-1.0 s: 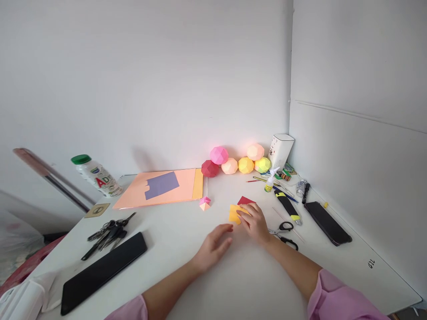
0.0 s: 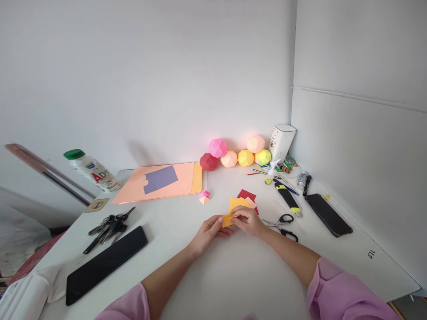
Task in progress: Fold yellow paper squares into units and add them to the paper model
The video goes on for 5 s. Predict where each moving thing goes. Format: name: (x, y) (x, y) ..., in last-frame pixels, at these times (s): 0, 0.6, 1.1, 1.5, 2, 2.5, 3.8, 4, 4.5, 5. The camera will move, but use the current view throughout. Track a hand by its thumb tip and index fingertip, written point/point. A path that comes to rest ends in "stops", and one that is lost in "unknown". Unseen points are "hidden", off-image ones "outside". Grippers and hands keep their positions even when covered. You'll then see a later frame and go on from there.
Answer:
left hand: (224, 218)/(231, 220) (226, 220)/(228, 220) (228, 221)/(229, 223) (228, 222)/(230, 225) (229, 224)/(230, 226) (229, 224)/(230, 227) (229, 224)/(229, 228) (229, 224)/(228, 228) (232, 228)/(227, 235) (229, 225)/(226, 234)
right hand: (232, 220)/(232, 221) (231, 220)/(231, 213) (230, 223)/(233, 225) (230, 224)/(233, 226) (231, 223)/(234, 227) (231, 224)/(233, 228) (231, 221)/(234, 228) (232, 221)/(233, 229) (232, 223)/(234, 230) (231, 229)/(234, 230)

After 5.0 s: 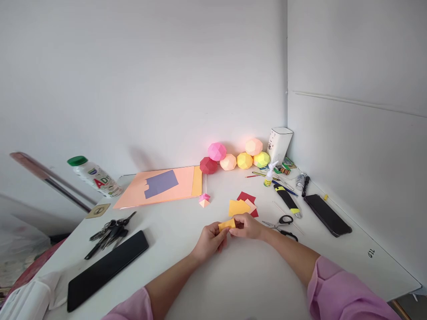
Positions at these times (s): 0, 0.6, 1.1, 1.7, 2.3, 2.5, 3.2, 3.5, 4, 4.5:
left hand: (229, 227)/(226, 236) (232, 232)/(228, 237) (228, 227)/(224, 231) (226, 228)/(221, 231) (223, 219)/(226, 224) (224, 220)/(227, 224) (224, 221)/(227, 224) (224, 220)/(227, 224) (223, 219)/(224, 226) (221, 217)/(221, 226)
right hand: (231, 231)/(234, 232) (235, 233)/(237, 233) (233, 224)/(235, 224) (234, 224)/(236, 226) (230, 227)/(229, 229) (230, 225)/(227, 227) (230, 224)/(226, 224) (230, 224)/(226, 224) (229, 224)/(225, 223) (230, 224)/(232, 228)

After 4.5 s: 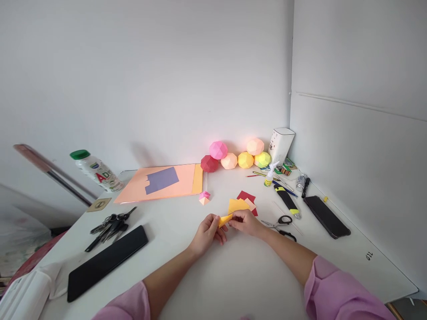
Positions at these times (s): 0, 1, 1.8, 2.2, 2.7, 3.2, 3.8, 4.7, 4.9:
left hand: (220, 215)/(220, 224) (217, 212)/(217, 220) (220, 216)/(222, 219) (220, 216)/(223, 217) (219, 217)/(224, 216) (221, 219)/(226, 217) (223, 220)/(228, 218) (223, 220)/(229, 219) (224, 220)/(229, 221)
right hand: (229, 222)/(230, 227) (231, 225)/(228, 227) (226, 231)/(223, 222) (226, 231)/(223, 220) (226, 230)/(223, 220) (227, 230)/(222, 221) (226, 231)/(223, 221) (227, 229)/(222, 223) (227, 225)/(224, 226)

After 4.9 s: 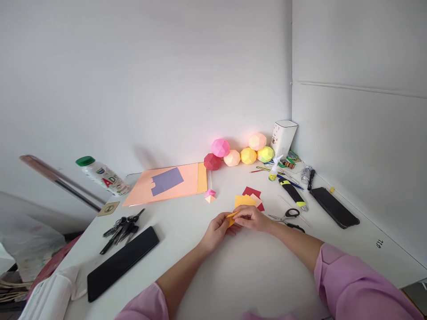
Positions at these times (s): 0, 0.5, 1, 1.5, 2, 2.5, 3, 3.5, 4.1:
right hand: (236, 221)/(232, 222) (236, 223)/(235, 220) (235, 223)/(233, 218) (235, 219)/(236, 221) (237, 218)/(238, 220) (236, 216)/(237, 208) (234, 216)/(235, 218) (235, 215)/(238, 219) (235, 217)/(241, 222)

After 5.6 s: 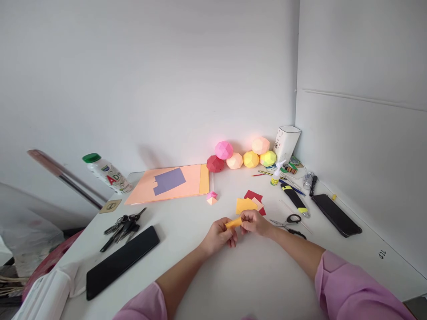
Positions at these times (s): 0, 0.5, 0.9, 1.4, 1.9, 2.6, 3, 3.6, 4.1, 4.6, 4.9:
left hand: (237, 228)/(234, 229) (238, 229)/(234, 230) (235, 226)/(230, 228) (233, 222)/(229, 225) (233, 221)/(229, 224) (234, 220)/(231, 225) (232, 219)/(231, 223) stops
right hand: (242, 226)/(244, 225) (237, 227)/(240, 230) (239, 222)/(242, 224) (238, 226)/(242, 228) (239, 225)/(243, 230) (237, 222)/(241, 228) (238, 223)/(241, 226) (236, 220)/(244, 229) (236, 222)/(240, 234) (236, 227)/(239, 223) (236, 228)/(235, 222)

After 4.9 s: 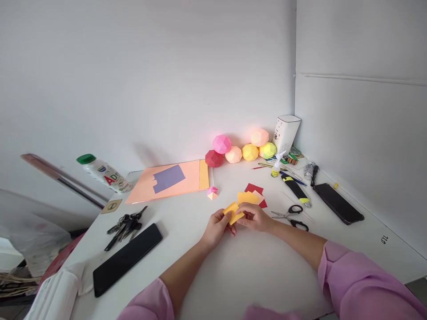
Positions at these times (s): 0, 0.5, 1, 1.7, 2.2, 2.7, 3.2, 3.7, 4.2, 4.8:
left hand: (232, 211)/(233, 217) (230, 209)/(233, 216) (229, 209)/(233, 213) (233, 211)/(235, 216) (233, 211)/(236, 217) (239, 216)/(237, 219) stops
right hand: (238, 222)/(237, 216) (242, 218)/(235, 215) (238, 221)/(235, 215) (239, 217)/(240, 218) (239, 216)/(241, 217) (239, 215)/(242, 215) (239, 215)/(242, 216) (239, 215)/(242, 216) (239, 212)/(239, 208) (238, 214)/(243, 219)

